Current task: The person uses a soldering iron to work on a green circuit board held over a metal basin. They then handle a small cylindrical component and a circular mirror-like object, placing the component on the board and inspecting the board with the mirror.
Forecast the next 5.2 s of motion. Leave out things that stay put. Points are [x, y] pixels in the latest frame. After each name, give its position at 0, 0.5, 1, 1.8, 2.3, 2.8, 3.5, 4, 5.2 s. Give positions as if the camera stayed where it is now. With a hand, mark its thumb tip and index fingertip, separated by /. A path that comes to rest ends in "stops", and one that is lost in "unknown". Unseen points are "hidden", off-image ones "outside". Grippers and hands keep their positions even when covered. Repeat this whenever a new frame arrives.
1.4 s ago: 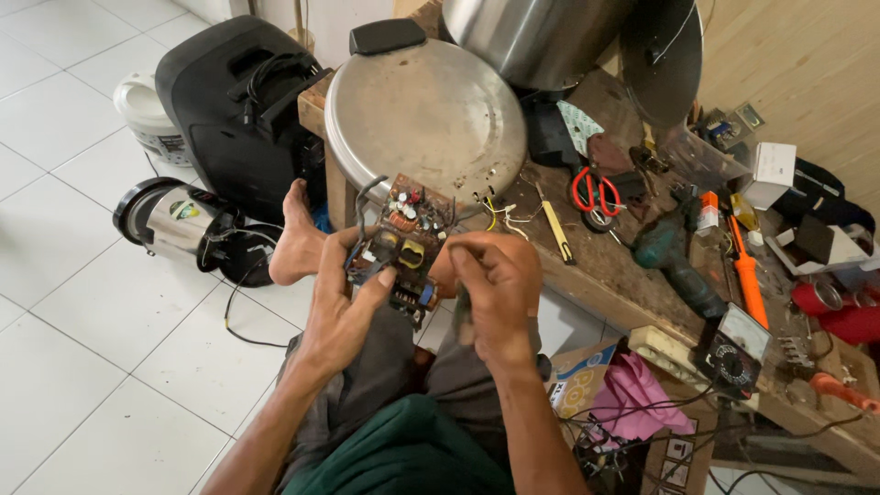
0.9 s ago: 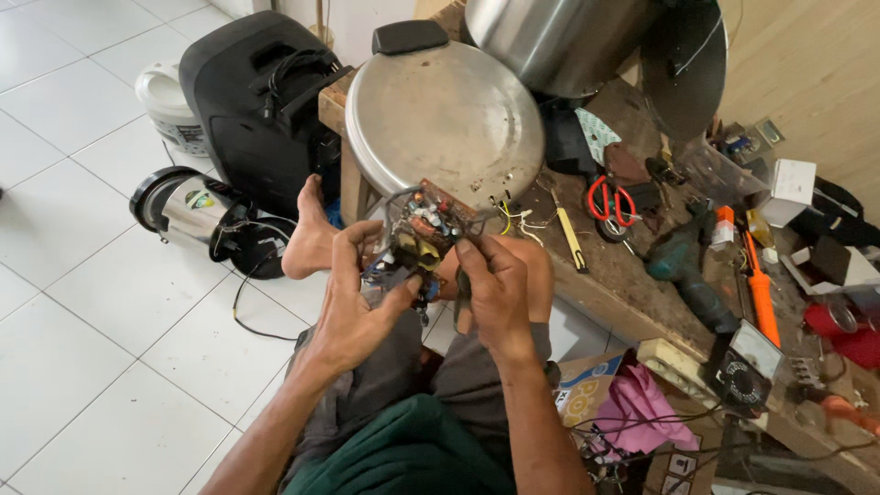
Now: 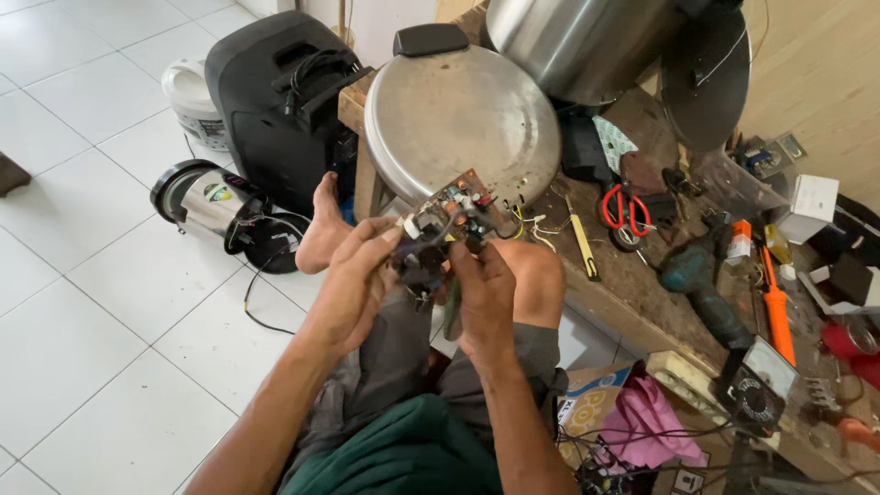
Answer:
circuit board with components: [443, 231] [440, 227] [408, 191] [410, 200] [388, 210] [389, 213] [376, 207] [386, 212] [395, 224]
round mirror-like glass lens: [452, 311] [469, 298] [457, 318] hidden hidden hidden [441, 371] [441, 316] [420, 322]
left hand: [393, 231]/[402, 215] [392, 273]/[390, 214] [375, 238]/[370, 182] [393, 263]/[399, 192] [398, 232]/[399, 203] [395, 238]/[386, 195] [368, 236]/[349, 172] [375, 240]/[386, 201] [382, 254]/[388, 202]
right hand: [455, 243]/[448, 247] [452, 216]/[450, 233] [422, 241]/[434, 226] [410, 272]/[438, 258] [395, 276]/[432, 257] [394, 280]/[430, 264] [445, 329]/[431, 356] [461, 326]/[437, 328] [442, 353]/[420, 348]

